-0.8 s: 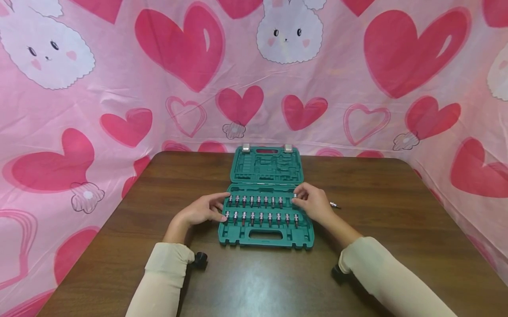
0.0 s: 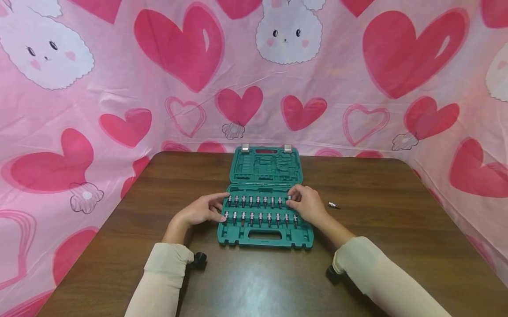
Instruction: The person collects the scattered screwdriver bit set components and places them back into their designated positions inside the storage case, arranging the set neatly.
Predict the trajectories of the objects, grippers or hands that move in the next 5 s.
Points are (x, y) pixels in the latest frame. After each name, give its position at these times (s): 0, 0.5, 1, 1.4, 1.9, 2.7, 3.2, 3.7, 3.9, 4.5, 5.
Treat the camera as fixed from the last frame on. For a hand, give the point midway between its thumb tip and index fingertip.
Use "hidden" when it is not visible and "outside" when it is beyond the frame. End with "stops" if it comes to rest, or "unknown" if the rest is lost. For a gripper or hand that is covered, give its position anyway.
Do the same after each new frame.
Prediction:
right hand: (288, 201) (285, 200) (286, 200) (287, 199) (289, 197) (302, 199) (315, 200) (323, 203) (326, 204) (330, 206) (331, 206)

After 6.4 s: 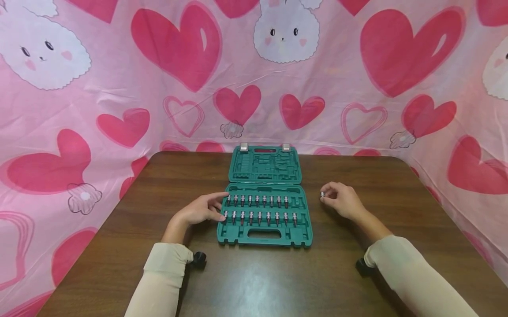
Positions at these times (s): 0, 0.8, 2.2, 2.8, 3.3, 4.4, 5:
silver screwdriver bit socket: (322, 195) (307, 193) (292, 197) (293, 200) stops
left hand: (226, 207) (226, 207) (226, 207) (226, 207) (226, 207) (226, 206) (223, 186)
right hand: (323, 197) (308, 194) (292, 198) (292, 200) (292, 200) (293, 193) (296, 180)

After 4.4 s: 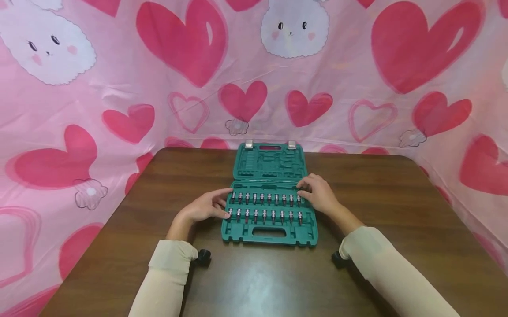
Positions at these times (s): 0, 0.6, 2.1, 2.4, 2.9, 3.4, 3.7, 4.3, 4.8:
green plastic tool case: (270, 195) (270, 194) (270, 195) (270, 193) (270, 188) stops
left hand: (231, 203) (228, 183) (236, 175) (236, 173) (237, 160) (234, 144) (234, 143) (234, 138) (234, 137)
right hand: (299, 191) (302, 178) (305, 172) (306, 171) (307, 166) (308, 160) (310, 157) (311, 151) (311, 146)

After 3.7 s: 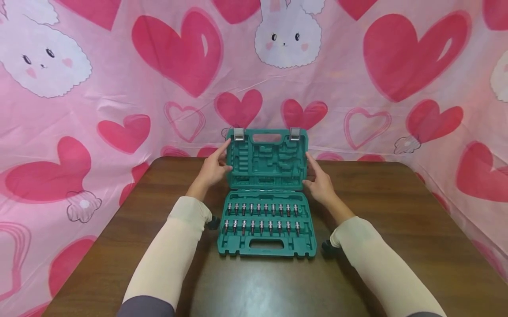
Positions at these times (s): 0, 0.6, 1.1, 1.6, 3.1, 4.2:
green plastic tool case: (267, 194) (267, 194) (267, 194) (267, 197) (267, 205) (267, 211)
left hand: (230, 152) (230, 147) (230, 147) (227, 152) (224, 164) (223, 178)
right hand: (306, 166) (307, 159) (307, 154) (306, 157) (313, 168) (313, 184)

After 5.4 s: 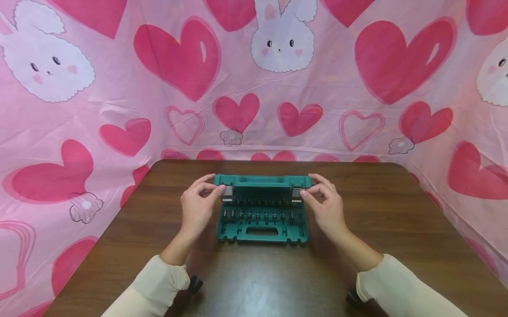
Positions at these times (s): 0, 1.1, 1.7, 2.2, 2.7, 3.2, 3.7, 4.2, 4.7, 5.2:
green plastic tool case: (263, 207) (264, 192) (264, 188) (264, 186) stops
left hand: (221, 187) (227, 191) (229, 197) (234, 208) (237, 209) (237, 206) (240, 204) stops
right hand: (304, 194) (301, 194) (300, 199) (301, 205) (300, 206) (300, 201) (294, 199) (291, 204) (291, 203) (296, 197)

